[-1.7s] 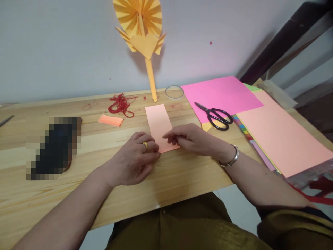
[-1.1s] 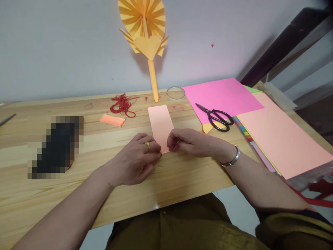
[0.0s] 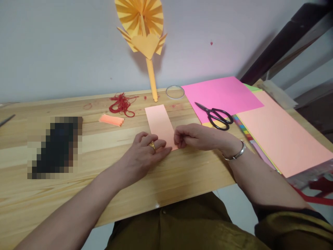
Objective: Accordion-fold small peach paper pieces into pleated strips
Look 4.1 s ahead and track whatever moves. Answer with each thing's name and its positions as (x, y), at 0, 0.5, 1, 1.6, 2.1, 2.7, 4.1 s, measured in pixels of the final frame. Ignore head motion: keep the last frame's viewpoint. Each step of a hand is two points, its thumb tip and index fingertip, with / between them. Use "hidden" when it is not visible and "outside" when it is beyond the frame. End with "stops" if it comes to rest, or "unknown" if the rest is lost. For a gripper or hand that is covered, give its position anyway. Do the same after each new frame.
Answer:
small peach paper strip: (160, 127) (161, 128) (161, 128) (160, 128) (156, 124) (150, 118) (155, 125)
left hand: (156, 152)/(173, 150) (148, 152)/(154, 162) (157, 155)/(162, 153) (156, 150)/(155, 151) (158, 148)/(155, 150) (137, 125)/(147, 120) (157, 147)/(157, 150)
right hand: (188, 141)/(178, 146) (190, 141)/(180, 145) (190, 140)/(179, 145) (190, 130)/(180, 127) (165, 142)/(167, 148) (174, 131)/(170, 133) (176, 141)/(175, 142)

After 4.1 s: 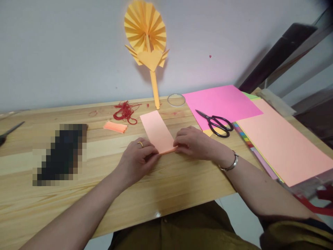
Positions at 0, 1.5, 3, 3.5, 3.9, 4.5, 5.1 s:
small peach paper strip: (158, 132) (160, 135) (164, 135) stops
left hand: (159, 154)/(159, 157) (156, 154)/(157, 159) (157, 153)/(155, 159) (156, 155)/(155, 160) stops

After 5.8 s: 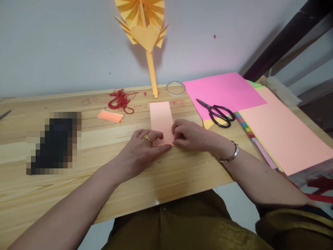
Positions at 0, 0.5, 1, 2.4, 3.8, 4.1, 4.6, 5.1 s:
small peach paper strip: (162, 123) (162, 123) (162, 124) (161, 122) (163, 124) (160, 124) (158, 119) (158, 103)
left hand: (156, 149)/(169, 146) (158, 150)/(170, 147) (150, 148)/(162, 149) (158, 148)/(163, 149) (155, 146)/(160, 144) (157, 146)/(156, 146) (157, 141)/(154, 141) (145, 127)/(148, 123)
right hand: (177, 140)/(180, 143) (175, 142)/(177, 142) (174, 143)/(177, 142) (166, 141)/(169, 136) (175, 143)/(181, 130) (171, 137)/(176, 130) (164, 137)/(171, 147) (183, 116)/(181, 115)

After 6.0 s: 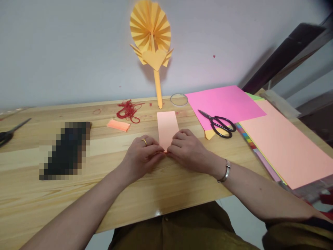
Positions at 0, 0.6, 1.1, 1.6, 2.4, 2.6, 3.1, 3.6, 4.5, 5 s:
left hand: (164, 152)/(165, 152) (161, 151)/(162, 154) (160, 152)/(162, 154) (159, 151)/(158, 155) (158, 152)/(155, 156) (158, 152)/(154, 156) (158, 151)/(154, 156) (158, 151)/(154, 156) (163, 157)/(173, 155) (162, 156)/(173, 154)
right hand: (171, 150)/(173, 153) (179, 146)/(181, 147) (179, 147)/(181, 152) (179, 149)/(186, 153) (180, 149)/(187, 152) (180, 149)/(187, 152) (181, 149)/(187, 152) (180, 149)/(187, 152) (180, 145)/(181, 147) (178, 148)/(179, 150)

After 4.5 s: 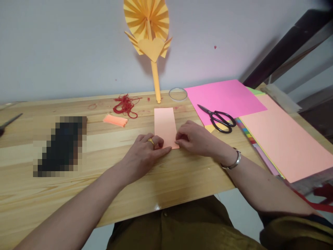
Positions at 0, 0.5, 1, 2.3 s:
left hand: (161, 152)/(172, 150) (160, 151)/(171, 150) (152, 147)/(160, 149) (158, 157)/(158, 159)
right hand: (178, 140)/(180, 142) (176, 144)/(177, 146) (175, 146)/(179, 146) (177, 142)/(173, 123)

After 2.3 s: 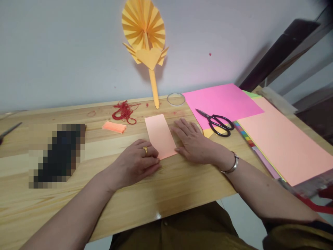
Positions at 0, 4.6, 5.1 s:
small peach paper strip: (161, 137) (169, 137) (170, 137)
right hand: (176, 147)/(172, 129) (174, 151)/(170, 155) (175, 145)/(167, 146)

